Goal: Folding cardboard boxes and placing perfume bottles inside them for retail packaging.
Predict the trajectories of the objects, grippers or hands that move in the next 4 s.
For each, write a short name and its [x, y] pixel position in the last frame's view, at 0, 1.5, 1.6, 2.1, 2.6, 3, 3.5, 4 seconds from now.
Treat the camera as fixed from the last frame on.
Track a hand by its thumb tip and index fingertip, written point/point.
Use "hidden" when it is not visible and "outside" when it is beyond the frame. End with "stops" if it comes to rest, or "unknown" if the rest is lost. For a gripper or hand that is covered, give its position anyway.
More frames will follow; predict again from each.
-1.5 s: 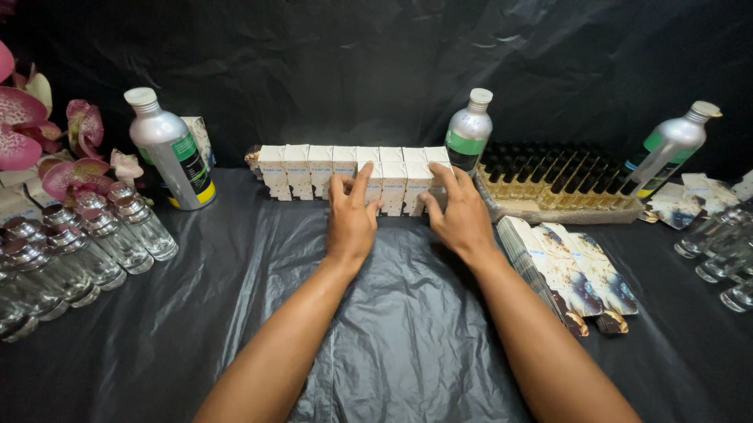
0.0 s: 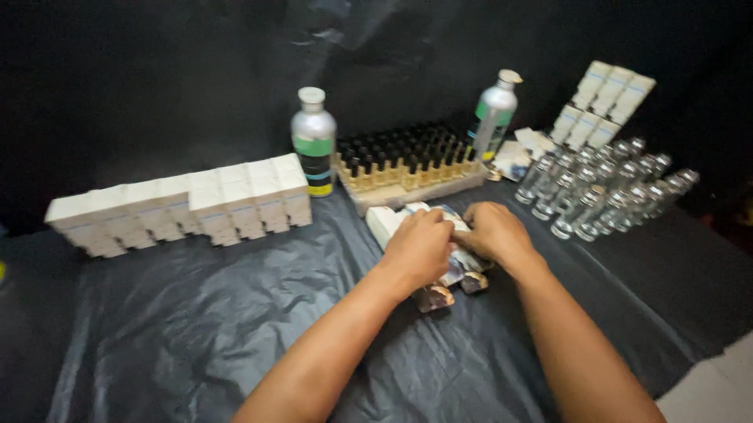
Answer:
patterned cardboard perfume box: [461, 249] [305, 185] [247, 200] [118, 256] [134, 260] [163, 247] [165, 266] [178, 242]
left hand: [450, 247]/[447, 239] [339, 187]/[300, 153] [284, 203]/[252, 158] [187, 276]/[165, 195] [179, 236]/[168, 245] [175, 238]/[176, 251] [177, 243]/[170, 234] [179, 233]/[175, 236]
right hand: [454, 241]/[464, 227] [318, 234]/[304, 143] [272, 242]/[248, 162] [185, 300]/[146, 218] [169, 261]/[190, 221] [190, 257]/[223, 243] [218, 261]/[212, 240] [231, 243]/[246, 231]

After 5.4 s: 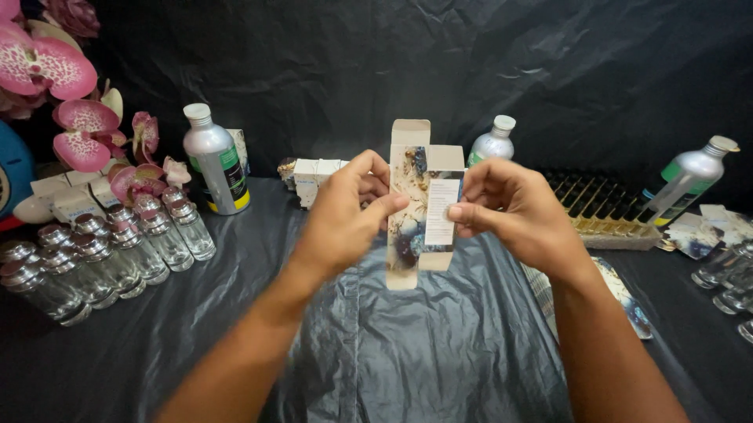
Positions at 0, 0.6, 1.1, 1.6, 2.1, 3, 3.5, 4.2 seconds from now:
patterned cardboard perfume box: [422, 206] [424, 217] [420, 229] [440, 247] [445, 254] stops
left hand: [405, 197]/[393, 188] [418, 221]/[402, 195] [433, 246]/[412, 208] [452, 271]/[436, 228] [461, 276]/[441, 239] stops
right hand: [448, 211]/[456, 191] [441, 254]/[434, 177] [436, 241]/[448, 168] [462, 169]/[453, 186] [442, 196]/[443, 190] [452, 201]/[442, 195] stops

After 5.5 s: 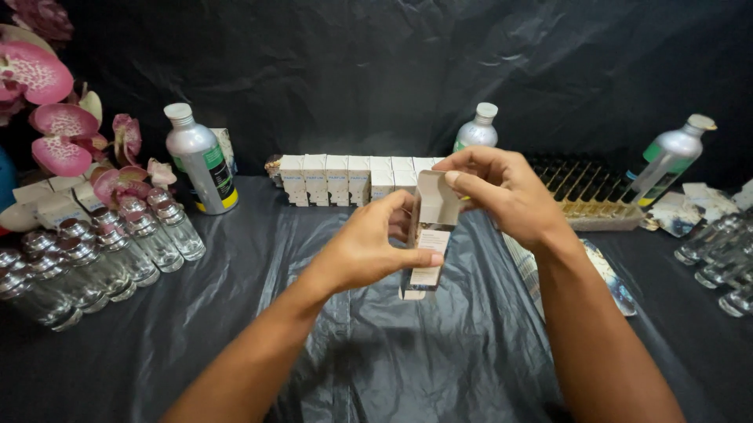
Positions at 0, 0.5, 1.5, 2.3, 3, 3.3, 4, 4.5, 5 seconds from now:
patterned cardboard perfume box: [429, 239] [410, 224] [409, 239] [427, 249] [429, 251] [427, 250] [428, 249] [428, 250] [431, 243]
left hand: [442, 262]/[429, 218] [426, 234]/[404, 198] [421, 268]/[418, 230] [447, 270]/[430, 229] [449, 275]/[435, 230] [447, 273]/[435, 227] [450, 274]/[435, 229] [447, 274]/[433, 228] [444, 277]/[435, 214]
right hand: [445, 175]/[434, 166] [417, 259]/[415, 225] [436, 170]/[431, 192] [438, 193]/[431, 184] [428, 195]/[427, 190] [442, 194]/[428, 185] [440, 194]/[430, 186] [445, 193]/[432, 185] [443, 183]/[438, 172]

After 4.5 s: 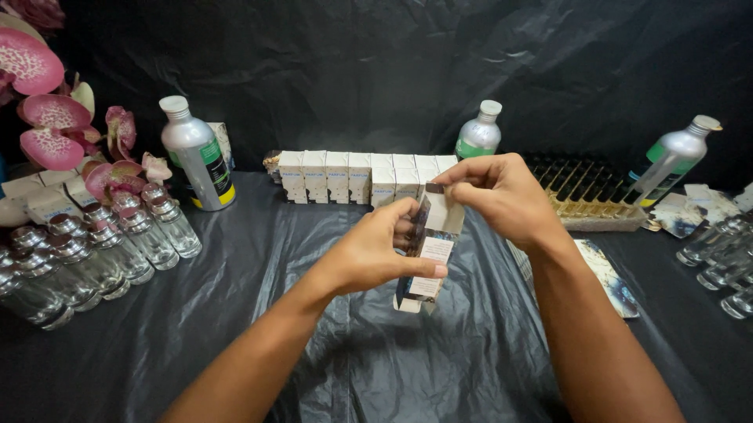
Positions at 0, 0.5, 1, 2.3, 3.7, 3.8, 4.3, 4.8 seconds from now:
patterned cardboard perfume box: [428, 249] [432, 242] [423, 217] [416, 233] [500, 232] [501, 230] [504, 227] [512, 227]
small perfume bottle with black cap: hidden hidden hidden hidden hidden hidden [553, 204] [572, 199]
left hand: [448, 275]/[434, 227] [445, 277]/[436, 213] [436, 244]/[410, 163] [427, 230]/[408, 183] [504, 260]/[487, 229] [505, 254]/[489, 226] [509, 248]/[495, 225] [514, 246]/[504, 214]
right hand: [447, 191]/[433, 183] [444, 181]/[439, 169] [443, 180]/[437, 166] [432, 191]/[431, 176] [517, 175]/[513, 173] [534, 177]/[530, 178] [565, 197]/[551, 189] [575, 183]/[573, 182]

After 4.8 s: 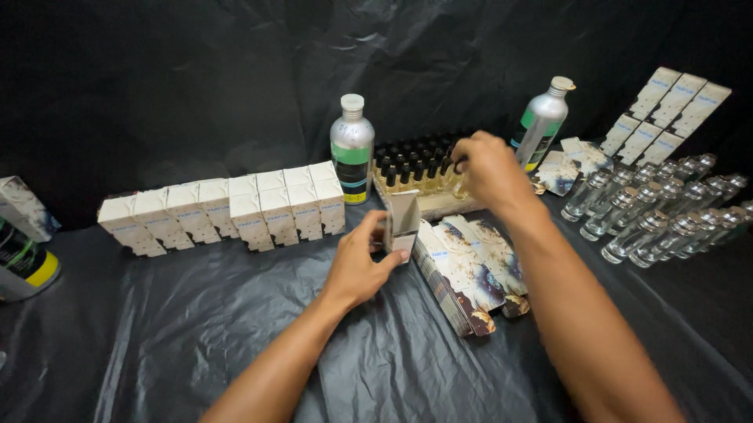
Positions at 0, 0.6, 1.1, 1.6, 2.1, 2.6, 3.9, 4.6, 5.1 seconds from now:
patterned cardboard perfume box: [401, 231] [333, 262] [275, 296] [270, 298] [259, 301] [267, 299] [254, 306] [256, 301] [209, 267]
small perfume bottle with black cap: [461, 182] [335, 227] [262, 285] hidden hidden hidden hidden hidden hidden
left hand: [406, 253]/[392, 218] [341, 283]/[319, 259] [280, 321]/[263, 274] [278, 310]/[261, 266] [270, 308]/[235, 255] [272, 312]/[250, 267] [261, 301]/[249, 284] [264, 304]/[256, 269] [210, 272]/[196, 238]
right hand: [461, 166]/[459, 165] [353, 208]/[339, 206] [265, 283]/[269, 274] [268, 291]/[271, 286] [262, 269]/[262, 262] [273, 274]/[285, 233] [263, 311]/[258, 294] [261, 284]/[269, 283] [302, 218]/[291, 207]

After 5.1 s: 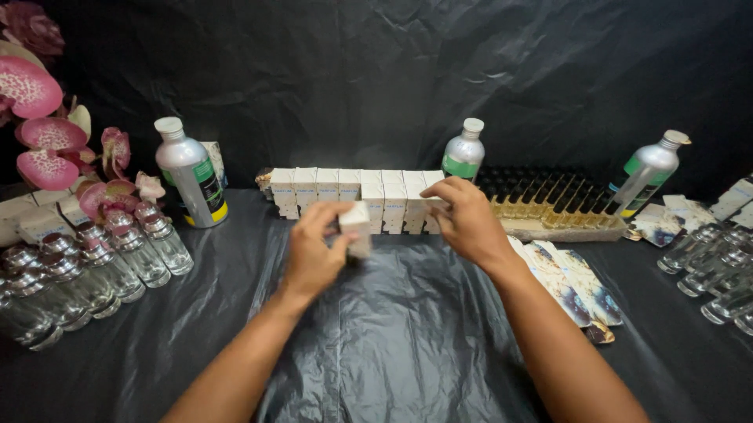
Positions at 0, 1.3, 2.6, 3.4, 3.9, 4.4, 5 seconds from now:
patterned cardboard perfume box: [355, 230] [349, 207] [347, 201] [347, 201] [347, 201] hidden hidden
patterned cardboard perfume box: [591, 288] [591, 288] [593, 289] [631, 245] [468, 208] [360, 197] [376, 166]
left hand: [356, 234]/[353, 206] [359, 217]/[351, 188] [570, 282]/[571, 274] [637, 226]/[577, 204] [476, 214]/[439, 163] [387, 193]/[377, 171] [369, 170]/[362, 162]
right hand: [427, 209]/[422, 198] [430, 229]/[430, 185] [583, 287]/[594, 281] [610, 232]/[614, 208] [466, 249]/[457, 182] [381, 202]/[420, 126] [384, 187]/[402, 181]

